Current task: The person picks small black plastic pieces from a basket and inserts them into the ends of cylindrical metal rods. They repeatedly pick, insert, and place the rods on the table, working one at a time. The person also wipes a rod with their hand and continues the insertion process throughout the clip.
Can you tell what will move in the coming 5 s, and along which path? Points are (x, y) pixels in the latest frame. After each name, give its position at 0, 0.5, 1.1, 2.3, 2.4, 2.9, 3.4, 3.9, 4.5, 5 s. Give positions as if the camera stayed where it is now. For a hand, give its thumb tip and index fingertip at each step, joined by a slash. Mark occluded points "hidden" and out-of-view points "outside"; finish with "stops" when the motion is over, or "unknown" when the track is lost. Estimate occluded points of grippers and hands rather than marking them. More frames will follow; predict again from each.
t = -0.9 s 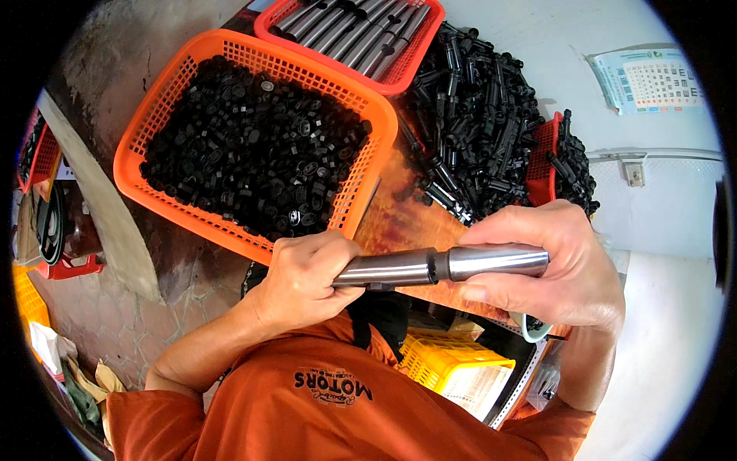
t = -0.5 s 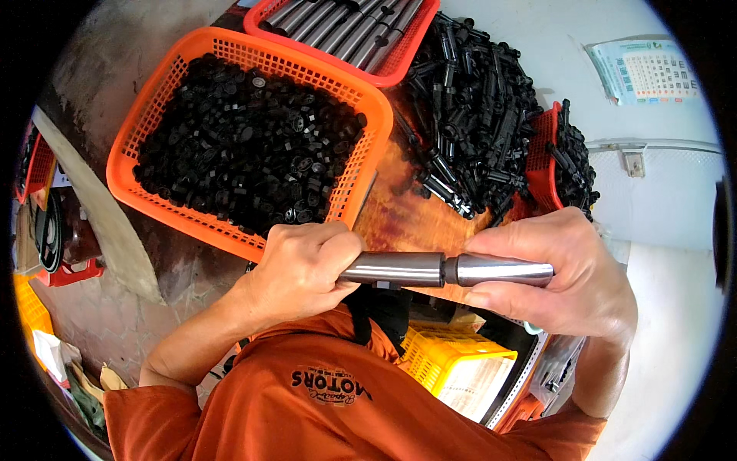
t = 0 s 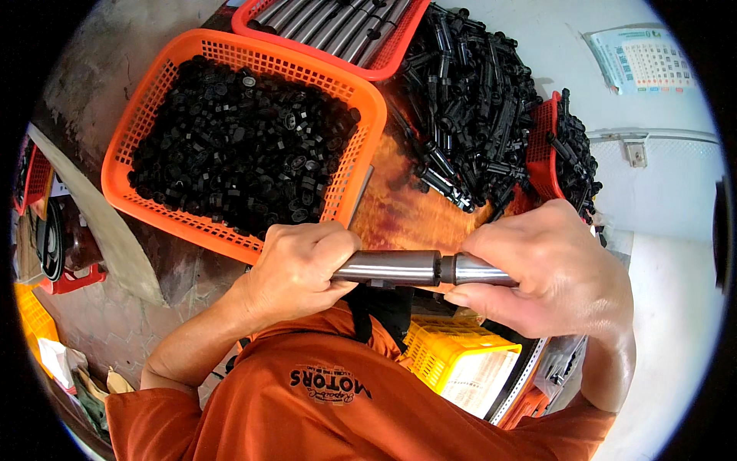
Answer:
long metal rod with black insert: (373, 267) (373, 263) (302, 204) (395, 227) (379, 202) (378, 202) (373, 213) (365, 218) stops
short silver metal sleeve: (497, 272) (492, 263) (509, 205) (240, 146) stops
left hand: (347, 268)/(349, 253) (348, 261)/(345, 250) (305, 224)/(292, 218) (370, 285)/(381, 260) (346, 264)/(356, 244) (233, 152)/(243, 136) (225, 116)/(224, 103) (247, 115)/(240, 91) (309, 157)/(317, 101) (310, 144)/(313, 108)
right hand: (469, 299)/(480, 271) (452, 296)/(470, 267) (477, 231)/(494, 223) (382, 217)/(406, 198) (368, 209)/(400, 181) (364, 224)/(390, 198) (365, 222)/(384, 199) (378, 222)/(386, 201) (385, 225)/(391, 208) (439, 198)/(459, 173)

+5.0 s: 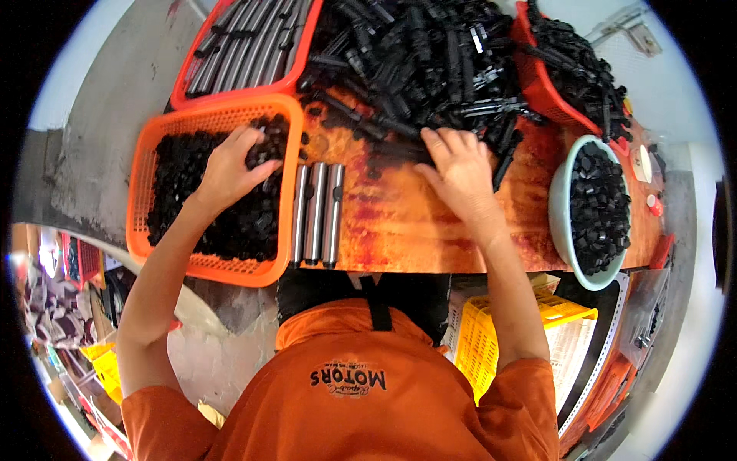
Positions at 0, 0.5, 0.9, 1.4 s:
left hand: (272, 167)/(261, 136) (265, 166)/(257, 137) (243, 171)/(239, 135) (221, 242)/(216, 209)
right hand: (421, 168)/(428, 132) (411, 187)/(423, 162) (440, 176)/(441, 176) (442, 166)/(442, 167)

